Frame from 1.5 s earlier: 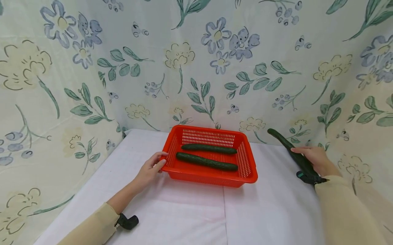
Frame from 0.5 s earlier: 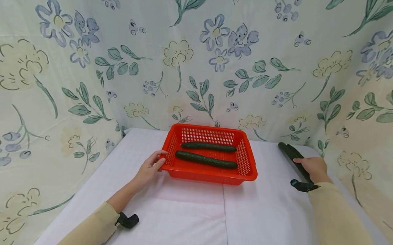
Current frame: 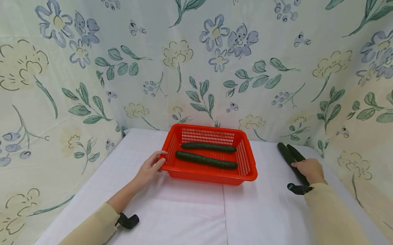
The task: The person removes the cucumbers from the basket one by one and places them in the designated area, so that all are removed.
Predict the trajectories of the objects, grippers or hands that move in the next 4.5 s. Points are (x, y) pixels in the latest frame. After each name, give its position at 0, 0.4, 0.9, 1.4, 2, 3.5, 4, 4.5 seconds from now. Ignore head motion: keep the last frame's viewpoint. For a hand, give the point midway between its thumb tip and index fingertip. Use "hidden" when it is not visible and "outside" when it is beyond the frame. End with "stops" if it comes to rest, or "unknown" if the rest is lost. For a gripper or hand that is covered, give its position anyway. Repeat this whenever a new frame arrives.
right hand: (302, 166) (301, 166) (298, 154) unknown

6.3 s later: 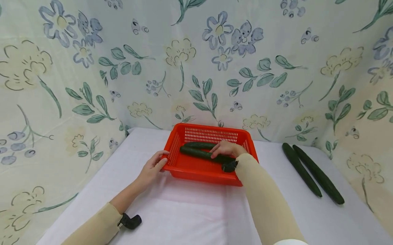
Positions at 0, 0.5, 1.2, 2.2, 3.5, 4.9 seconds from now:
dark green cucumber: (209, 156) (209, 156) (209, 157) (210, 148) (231, 126) (278, 138)
right hand: (214, 156) (213, 157) (213, 157) (212, 148) (233, 126) (282, 138)

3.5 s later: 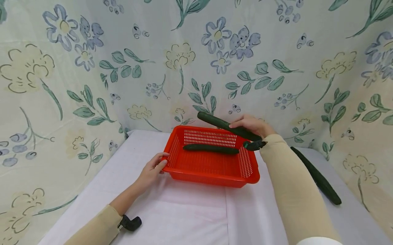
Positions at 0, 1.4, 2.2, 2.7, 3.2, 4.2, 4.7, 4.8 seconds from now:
dark green cucumber: (230, 127) (274, 139) (285, 158) (286, 163) (284, 165) stops
right hand: (232, 128) (280, 140) (292, 158) (294, 159) (290, 167) (289, 156) (275, 142) (271, 140)

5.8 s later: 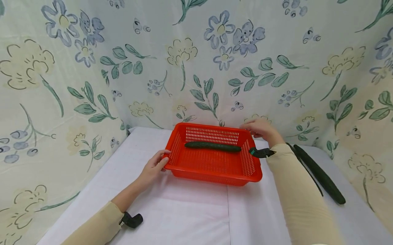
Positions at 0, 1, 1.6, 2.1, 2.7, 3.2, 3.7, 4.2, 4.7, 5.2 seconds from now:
right hand: (243, 129) (225, 140) (226, 146) (225, 147) (221, 149) stops

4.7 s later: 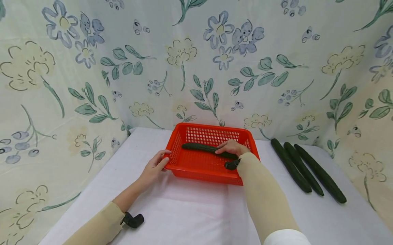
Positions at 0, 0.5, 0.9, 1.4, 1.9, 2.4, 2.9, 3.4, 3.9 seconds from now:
slightly curved dark green cucumber: (210, 148) (211, 149) (211, 148) (213, 142) (218, 132) (230, 127) (244, 127) (256, 130) (269, 132)
right hand: (219, 150) (219, 150) (219, 149) (221, 144) (227, 135) (237, 130) (250, 128) (263, 132) (276, 137)

